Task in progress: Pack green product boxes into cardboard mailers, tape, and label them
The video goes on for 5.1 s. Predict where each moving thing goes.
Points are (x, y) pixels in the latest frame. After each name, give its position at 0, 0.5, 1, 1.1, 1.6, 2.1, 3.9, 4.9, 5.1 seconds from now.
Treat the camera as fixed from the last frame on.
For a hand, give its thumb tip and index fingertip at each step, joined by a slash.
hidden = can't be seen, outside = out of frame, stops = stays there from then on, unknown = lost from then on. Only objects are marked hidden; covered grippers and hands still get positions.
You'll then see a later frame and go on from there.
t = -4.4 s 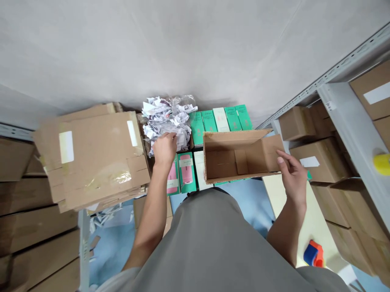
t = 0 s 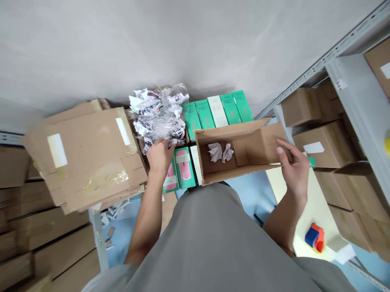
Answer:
brown cardboard mailer box: (238, 151) (238, 151) (235, 149) (237, 150) (231, 156) (288, 196) (336, 212) (310, 202) (310, 202)
crumpled white paper wad: (215, 152) (215, 152) (215, 152) (217, 152) (228, 152) (284, 182) (333, 203) hidden hidden
crumpled white paper wad: (228, 152) (228, 152) (228, 152) (228, 152) (231, 153) (277, 182) (335, 211) hidden hidden
crumpled white paper wad: hidden hidden (195, 145) (232, 150) (253, 156) (305, 202) (339, 221) hidden hidden
green and pink product box: (311, 162) (311, 162) (311, 162) (311, 162) (311, 162) (311, 162) hidden (312, 204) (307, 202)
left hand: (174, 144)/(172, 142) (174, 142)/(173, 143) (191, 156)/(190, 152) (227, 164)/(232, 157) (196, 167)/(185, 161) (249, 187)/(243, 176) unknown
right hand: (278, 147)/(276, 141) (278, 148)/(276, 141) (278, 147)/(274, 141) (278, 148)/(274, 141) (280, 155)/(273, 144) (338, 234)/(340, 216) (348, 236)/(348, 232) (315, 216)/(321, 210) (314, 210)/(312, 205)

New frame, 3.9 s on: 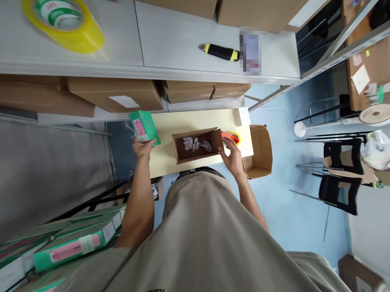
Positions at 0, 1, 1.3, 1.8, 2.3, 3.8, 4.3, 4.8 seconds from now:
brown cardboard mailer box: (197, 145) (196, 142) (196, 142) (196, 143) (197, 145) (189, 143) (188, 143) (192, 140)
right hand: (219, 147)/(219, 139) (209, 143)/(206, 133) (204, 141)/(201, 137) (221, 143)/(223, 138) (208, 154)/(208, 147) unknown

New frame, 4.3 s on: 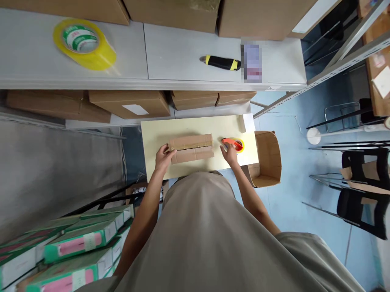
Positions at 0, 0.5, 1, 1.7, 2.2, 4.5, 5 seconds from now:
orange and blue tape dispenser: (233, 144) (232, 143) (221, 134) (185, 159) (180, 168) (189, 148) (186, 148)
left hand: (176, 150)/(170, 144) (184, 150)/(182, 144) (216, 154)/(214, 151) (158, 165)/(160, 152) (159, 166)/(161, 166) (167, 147)/(167, 152) (172, 149)/(170, 150)
right hand: (221, 146)/(222, 144) (229, 148)/(230, 145) (218, 145)/(214, 143) (182, 178)/(189, 165) (184, 185)/(193, 173) (189, 158)/(198, 151) (182, 161)/(195, 153)

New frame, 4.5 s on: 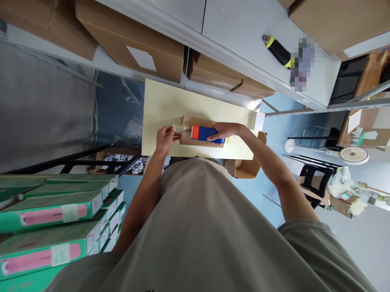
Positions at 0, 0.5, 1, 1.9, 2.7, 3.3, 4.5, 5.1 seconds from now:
brown cardboard mailer box: (200, 132) (201, 133) (204, 132) (199, 131) (202, 132) (203, 133) (193, 117) (193, 117)
orange and blue tape dispenser: (208, 134) (210, 134) (243, 139) (236, 134) (235, 137) (235, 137) (233, 134) (235, 147)
left hand: (178, 124)/(175, 128) (184, 127)/(179, 127) (183, 126)/(179, 127) (179, 127)/(177, 128) (183, 131)/(178, 127) (186, 132)/(184, 134) (197, 151)/(194, 147) (231, 155)/(228, 152)
right hand: (207, 144)/(216, 139) (204, 147)/(215, 141) (241, 148)/(244, 147) (228, 141)/(228, 136) (223, 136)/(225, 130) (221, 133)/(219, 134) (230, 142)/(230, 137) (234, 152)/(226, 152)

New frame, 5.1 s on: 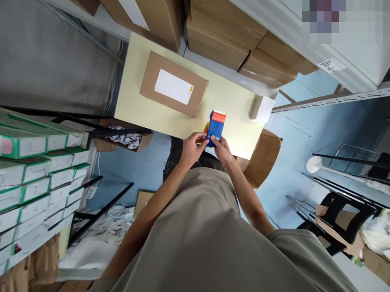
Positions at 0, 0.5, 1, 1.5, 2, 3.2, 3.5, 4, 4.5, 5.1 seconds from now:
brown cardboard mailer box: (174, 84) (174, 84) (174, 84) (174, 84) (174, 84) (174, 84) (174, 84) (174, 84) (177, 87) (180, 91)
orange and blue tape dispenser: (214, 128) (207, 138) (216, 152) (220, 158) (221, 165) (224, 130) (224, 129) (223, 128) (213, 139) (222, 149)
left hand: (208, 139)/(207, 136) (199, 138)/(196, 127) (202, 156)/(203, 145) (198, 163)/(203, 165) (193, 179)/(200, 185) (181, 115)/(179, 117) (181, 113)/(182, 114) (182, 110)/(181, 109) unknown
right hand: (211, 134)/(207, 135) (205, 148)/(207, 149) (213, 164)/(212, 158) (221, 166)/(217, 161) (224, 169)/(219, 169) (221, 138)/(224, 135) (220, 136)/(225, 133) (219, 136)/(224, 132) (210, 147)/(213, 144) (217, 153)/(219, 147)

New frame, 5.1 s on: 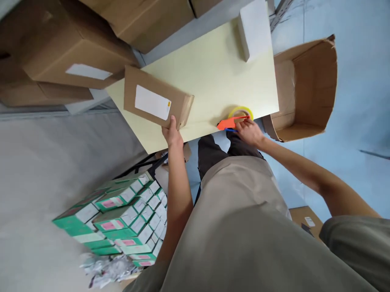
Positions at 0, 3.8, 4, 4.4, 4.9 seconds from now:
brown cardboard mailer box: (157, 99) (153, 114) (154, 113) (155, 116) (155, 117)
orange and blue tape dispenser: (235, 120) (190, 106) (197, 91) (193, 78) (186, 76)
left hand: (171, 111)/(169, 112) (182, 126)/(160, 114) (183, 127)/(162, 115) (174, 136)/(161, 122) (173, 136)/(163, 123)
right hand: (233, 127)/(233, 120) (195, 116)/(188, 115) (199, 104)/(196, 103) (198, 84)/(198, 79) (183, 68)/(195, 78)

